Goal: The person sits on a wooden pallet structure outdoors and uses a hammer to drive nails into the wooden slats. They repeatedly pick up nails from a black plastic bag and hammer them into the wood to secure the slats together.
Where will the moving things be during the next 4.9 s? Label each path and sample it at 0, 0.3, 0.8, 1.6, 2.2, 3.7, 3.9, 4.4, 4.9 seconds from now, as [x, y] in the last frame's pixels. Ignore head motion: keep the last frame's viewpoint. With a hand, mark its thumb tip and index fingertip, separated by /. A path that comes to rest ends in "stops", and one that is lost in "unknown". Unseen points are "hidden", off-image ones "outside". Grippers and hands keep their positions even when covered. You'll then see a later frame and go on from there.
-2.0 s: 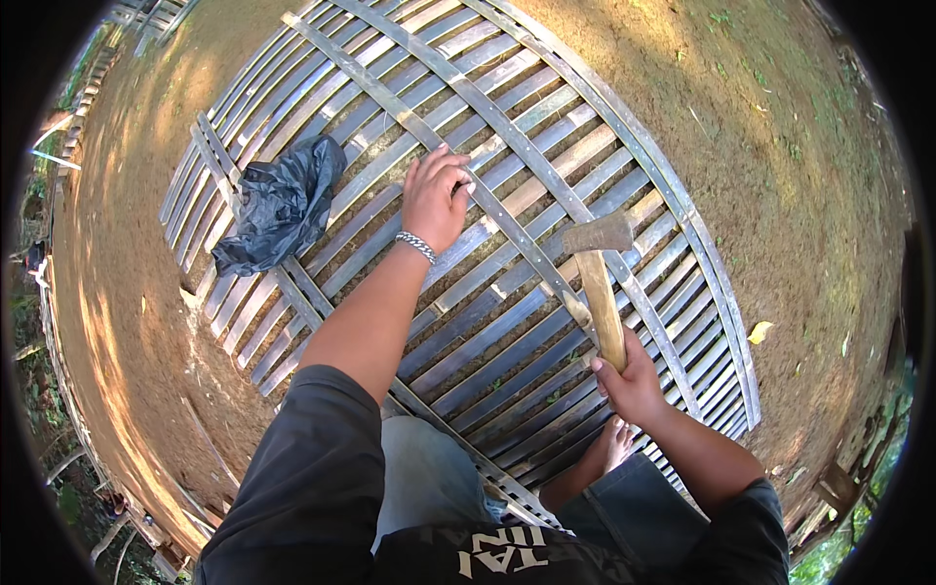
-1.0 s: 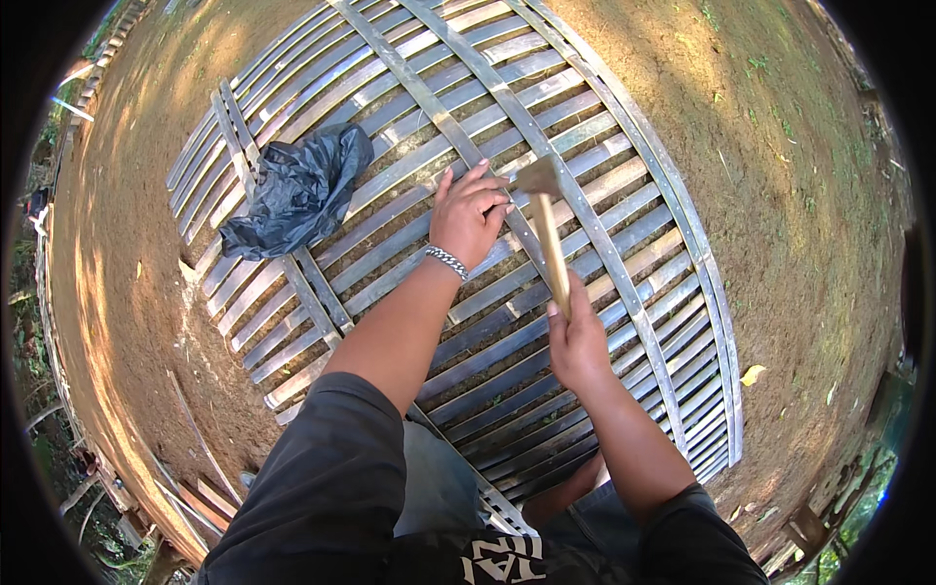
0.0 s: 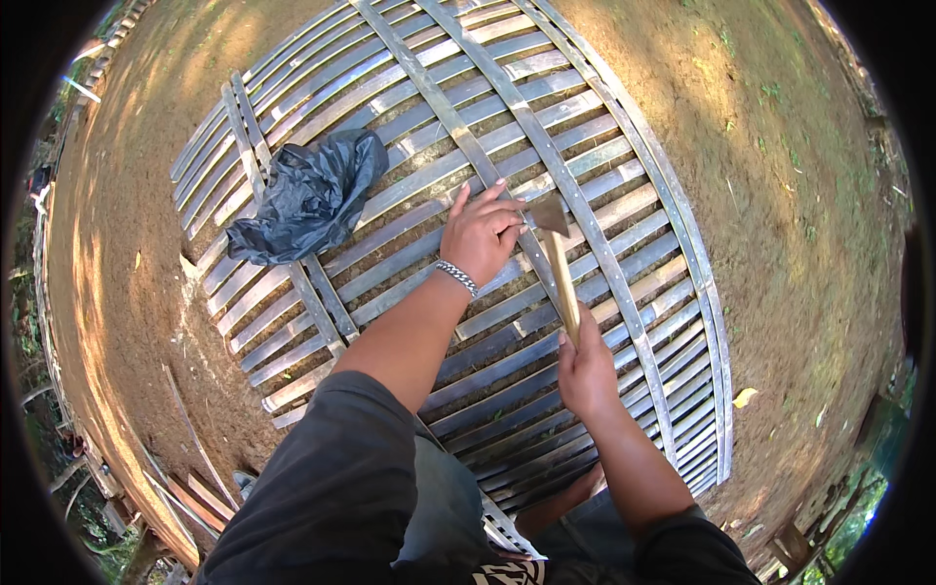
hatchet with wooden handle: [557, 259] [555, 257] [581, 243] [602, 247] [603, 238] [552, 255] [604, 258] [608, 270] [606, 270]
left hand: [515, 225]/[518, 226] [515, 224]/[519, 226] [516, 224]/[521, 222] [524, 143]/[522, 103] [523, 137]/[520, 99] [520, 139]/[513, 98] [494, 150]/[474, 107] [323, 196]/[317, 200] [326, 195]/[324, 197]
right hand: [566, 338]/[579, 298] [564, 340]/[578, 300] [578, 336]/[592, 293] [580, 335]/[595, 291] [593, 326]/[609, 285] [563, 332]/[575, 297] [580, 329]/[591, 305] [579, 319]/[587, 305] [575, 322]/[584, 310]

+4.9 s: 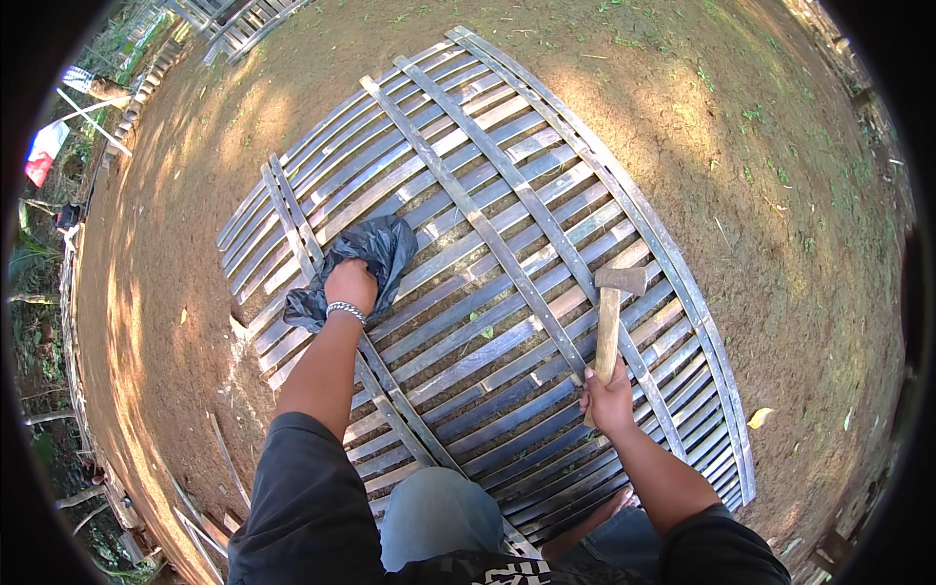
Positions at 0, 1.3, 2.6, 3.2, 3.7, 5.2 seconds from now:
hatchet with wooden handle: [610, 322] [604, 323] [565, 208] [563, 201] [560, 218] [603, 178]
left hand: [364, 273]/[362, 274] [525, 196]/[518, 193] [528, 202]/[525, 201] [528, 203]/[526, 202] [531, 207]/[528, 208] [522, 144]/[515, 119]
right hand: [586, 371]/[594, 359] [580, 382]/[591, 362] [583, 282]/[589, 243] [585, 277]/[590, 240] [584, 284]/[586, 250] [605, 265]/[613, 228]

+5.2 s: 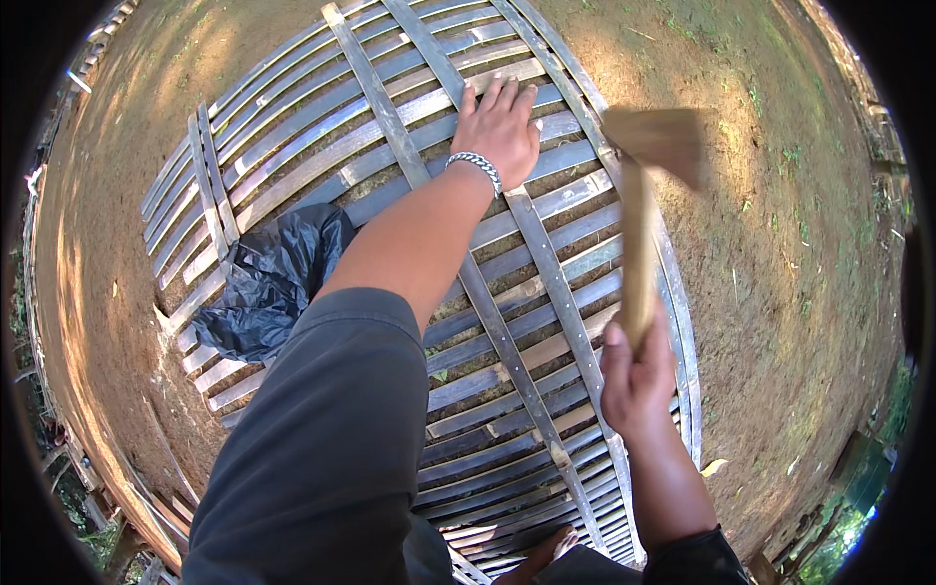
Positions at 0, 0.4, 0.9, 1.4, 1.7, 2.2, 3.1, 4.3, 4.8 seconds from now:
hatchet with wooden handle: [641, 212] [665, 224] [664, 263] [660, 256] [646, 251] [640, 248] [647, 249] [573, 239] [579, 242]
small metal nail: hidden hidden hidden hidden hidden hidden [511, 195] [529, 208] [532, 206]
left hand: [531, 122]/[528, 86] [537, 120]/[532, 83] [540, 124]/[536, 92] [545, 210]/[547, 207] [541, 210]/[537, 212] [541, 209]/[543, 208] [510, 200]/[502, 192] [526, 212]/[521, 212] [526, 213]/[522, 213]
right hand: [612, 333]/[635, 284] [617, 341]/[648, 296] [605, 306]/[633, 288] [591, 309]/[623, 287] [582, 307]/[613, 286] [577, 305]/[607, 284] [580, 306]/[611, 286] [578, 338]/[596, 291] [577, 342]/[596, 292]

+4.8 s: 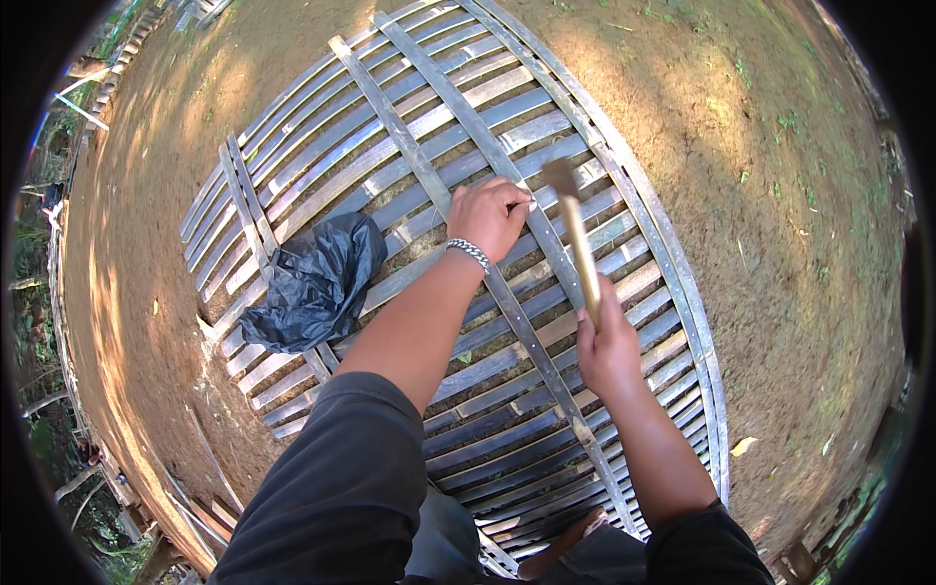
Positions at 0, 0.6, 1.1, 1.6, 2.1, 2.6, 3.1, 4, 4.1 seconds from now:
hatchet with wooden handle: [573, 227] [592, 220] [602, 243] [609, 226] [574, 234] [664, 211] [570, 245] [613, 229] [640, 204]
left hand: [525, 207]/[523, 208] [524, 206]/[522, 209] [509, 150]/[505, 134] [521, 131]/[516, 96] unknown
right hand: [582, 318]/[594, 270] [584, 315]/[597, 267] [601, 337]/[617, 288] [597, 316]/[609, 271] [596, 316]/[608, 272] [612, 313]/[630, 270] [587, 319]/[595, 277] [603, 320]/[623, 280] [614, 306]/[631, 269]

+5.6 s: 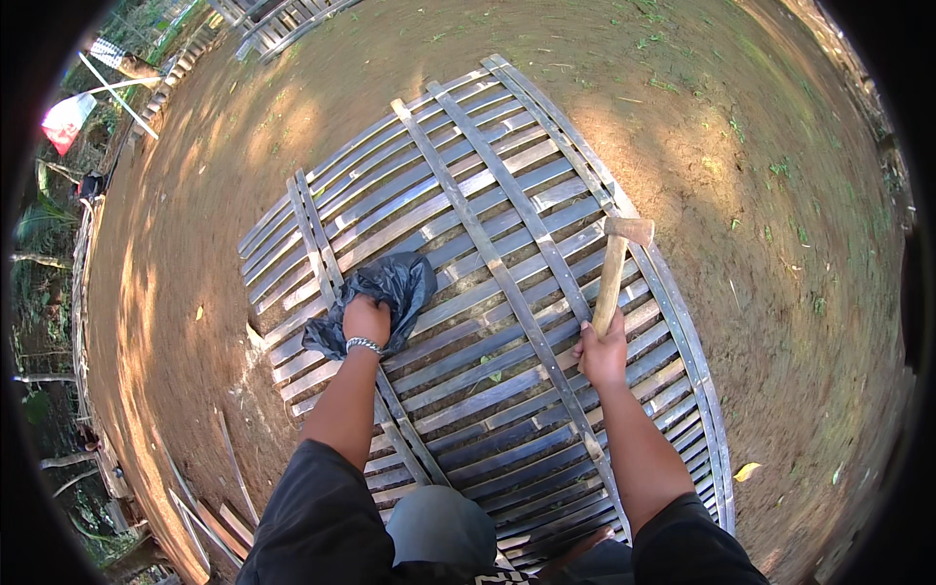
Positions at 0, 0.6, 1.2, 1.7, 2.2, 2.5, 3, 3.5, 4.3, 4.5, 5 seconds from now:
hatchet with wooden handle: [614, 268] [607, 266] [607, 268] [558, 250] [564, 231] [570, 226] [566, 240] [580, 222] [603, 242] [589, 242] [616, 211]
small metal nail: hidden [522, 231] [535, 223] [536, 228] [540, 224] [539, 226] [540, 223] [540, 224] hidden hidden hidden
left hand: [381, 301]/[373, 307] [516, 232]/[510, 228] [533, 225]/[528, 225] [536, 228]/[532, 230] [536, 227]/[533, 228] [535, 229]/[535, 230] [538, 227]/[533, 229] [536, 229]/[535, 230] [536, 168]/[526, 142] stops
right hand: [584, 324]/[602, 305] [580, 329]/[597, 306] [580, 330]/[597, 307] [577, 312]/[585, 278] [580, 306]/[585, 268] [581, 304]/[589, 266] [583, 306]/[590, 272] [583, 301]/[592, 265] [584, 303]/[593, 282] [586, 309]/[597, 282] [592, 299]/[606, 260]

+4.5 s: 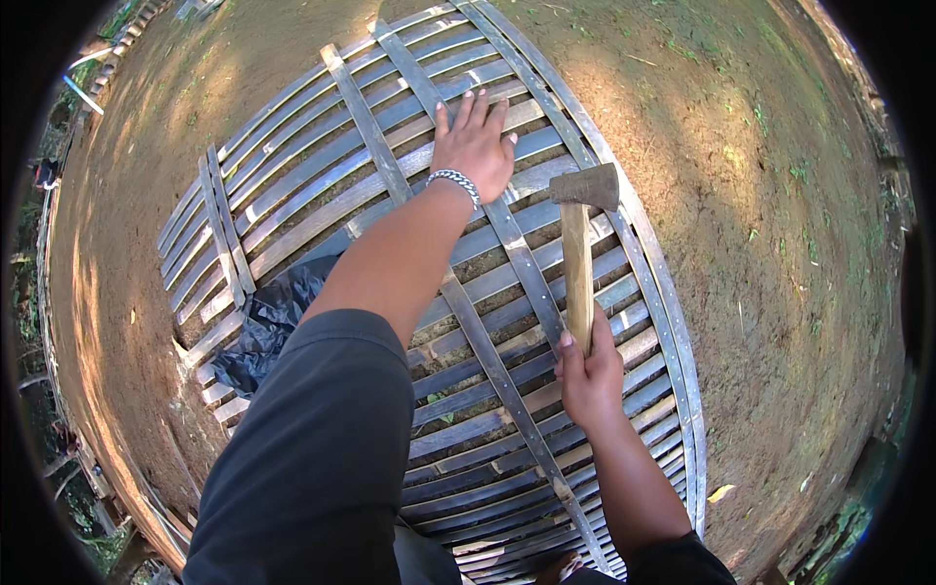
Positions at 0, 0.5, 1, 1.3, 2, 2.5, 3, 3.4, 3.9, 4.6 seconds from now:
hatchet with wooden handle: [578, 244] [629, 216] [575, 251] [689, 283] [683, 263] [561, 255] [588, 307] [593, 361] [624, 342] [687, 295]
right hand: [568, 336]/[584, 298] [580, 336]/[605, 286] [575, 344]/[595, 301] [578, 344]/[598, 302] [589, 337]/[606, 297] [569, 342]/[583, 301] [554, 394]/[572, 370] [549, 414]/[565, 399] [638, 414]/[648, 398] [728, 368]/[732, 339]

